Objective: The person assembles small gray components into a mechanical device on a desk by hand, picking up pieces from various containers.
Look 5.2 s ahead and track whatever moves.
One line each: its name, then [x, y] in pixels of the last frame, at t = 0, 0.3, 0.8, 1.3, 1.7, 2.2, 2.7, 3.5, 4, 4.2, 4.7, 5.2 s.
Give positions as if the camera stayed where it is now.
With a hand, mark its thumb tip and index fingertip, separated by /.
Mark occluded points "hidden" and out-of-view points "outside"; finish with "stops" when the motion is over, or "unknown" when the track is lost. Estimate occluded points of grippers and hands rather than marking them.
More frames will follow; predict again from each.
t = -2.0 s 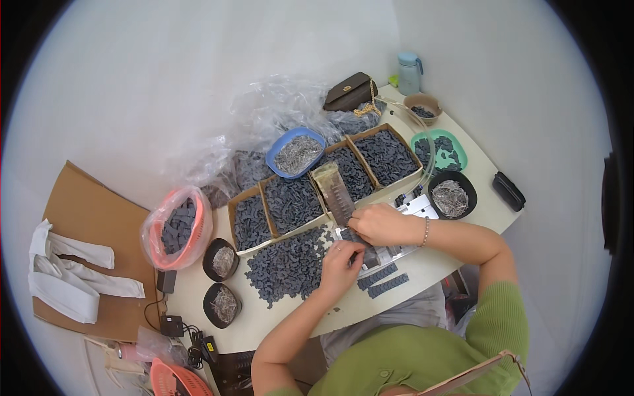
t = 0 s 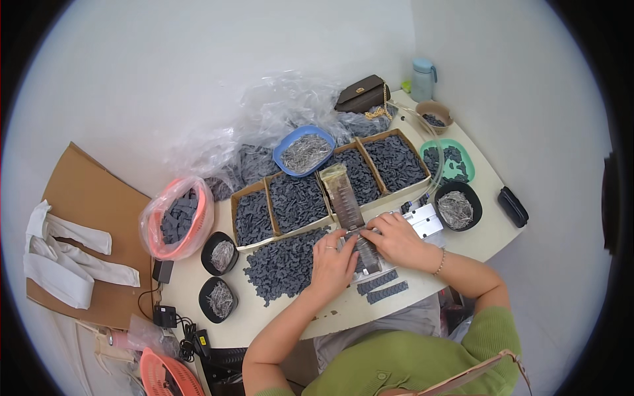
hinged metal jig lid: [342, 196] [342, 196] [342, 196] [342, 196] [342, 196] [342, 196] [342, 196] [342, 196] [360, 246] [361, 248] [346, 209] [340, 197]
gray link strip: [358, 260] [358, 260] [358, 260] [358, 260] [358, 260] [358, 260] [358, 260] [358, 260] [356, 258] [355, 257] [353, 254] [327, 241]
left hand: [355, 255]/[354, 235] [355, 251]/[356, 234] [358, 259]/[358, 237] [363, 271]/[358, 246] [360, 266]/[360, 244] [354, 264]/[361, 248] [346, 259]/[355, 245] [359, 268]/[355, 249] [331, 255]/[327, 239] [328, 257]/[324, 243] [355, 273]/[353, 262] [363, 268]/[361, 264]
right hand: [376, 244]/[366, 234] [370, 246]/[362, 232] [384, 261]/[370, 246] [381, 257]/[369, 242] [380, 256]/[370, 243] [371, 257]/[369, 246] [369, 254]/[371, 243] [325, 154]/[329, 145] [377, 284]/[368, 280] [376, 291]/[367, 284] [354, 207]/[348, 189] [337, 291]/[328, 278]

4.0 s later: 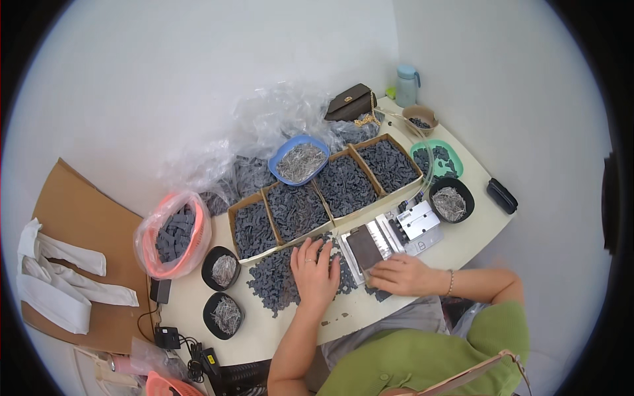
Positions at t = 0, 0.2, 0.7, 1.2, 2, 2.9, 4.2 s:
hinged metal jig lid: [364, 247] [364, 250] [348, 212] [342, 201] stops
gray link strip: [360, 255] [360, 254] [359, 253] [332, 243] [282, 223] hidden hidden
left hand: [334, 259]/[330, 244] [332, 262]/[327, 248] [360, 275]/[357, 264] [366, 270]/[364, 266] [255, 225]/[253, 220] [252, 220]/[250, 215] [365, 274]/[362, 271]
right hand: [384, 282]/[375, 279] [383, 289]/[374, 284] [354, 210]/[348, 193] [354, 290]/[343, 278] [343, 306]/[334, 300] [384, 167]/[381, 162] [367, 258]/[365, 253]

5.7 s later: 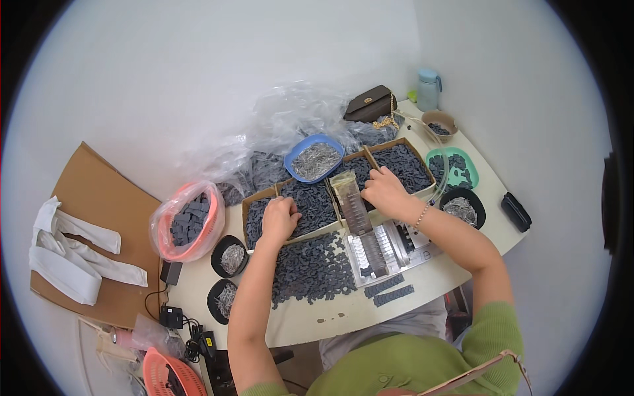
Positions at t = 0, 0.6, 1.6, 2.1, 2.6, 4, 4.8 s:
left hand: [299, 216]/[292, 211] [365, 273]/[363, 264] [324, 257]/[322, 255] [340, 260]/[342, 255] [356, 258]/[359, 253] [311, 253]/[311, 247] [351, 254]/[353, 250]
right hand: [374, 197]/[373, 198] [375, 209]/[374, 205] [340, 264]/[341, 257] [373, 260]/[366, 255] [377, 267]/[368, 261] [350, 251]/[339, 248] [375, 246]/[370, 241]

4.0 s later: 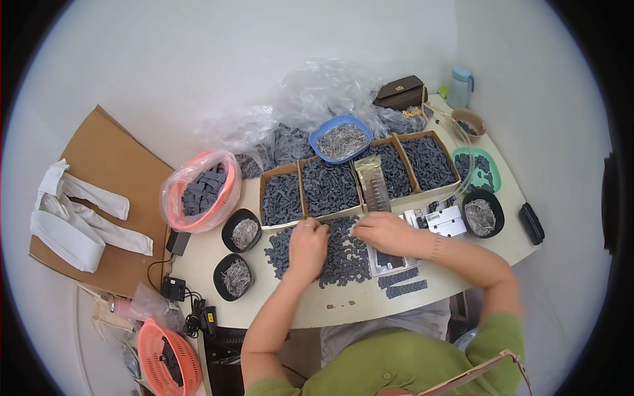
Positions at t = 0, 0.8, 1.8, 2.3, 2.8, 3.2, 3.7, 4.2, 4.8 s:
left hand: [327, 236]/[327, 229] [367, 241]/[369, 238] [336, 239]/[338, 234] [334, 255]/[338, 247] [375, 247]/[377, 232] [374, 251]/[375, 236] [385, 275]/[376, 242] [233, 273]/[226, 267] [229, 273]/[227, 269]
right hand: [367, 239]/[356, 234] [392, 236]/[387, 231] [385, 249]/[378, 238] [369, 225]/[366, 225] [404, 237]/[395, 229] [476, 172]/[475, 168] [407, 209]/[405, 203] [387, 239]/[381, 231] [479, 221]/[479, 216]

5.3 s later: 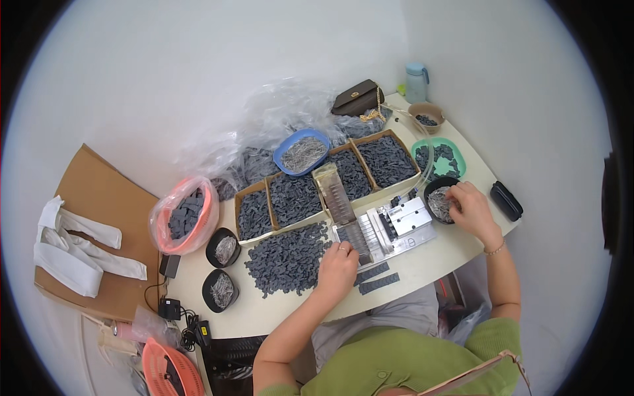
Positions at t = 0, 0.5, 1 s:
left hand: [354, 260]/[355, 256] [358, 272]/[356, 256] [241, 248]/[237, 241]
right hand: [455, 205]/[451, 199] [373, 252]/[366, 247] [378, 269]/[365, 254]

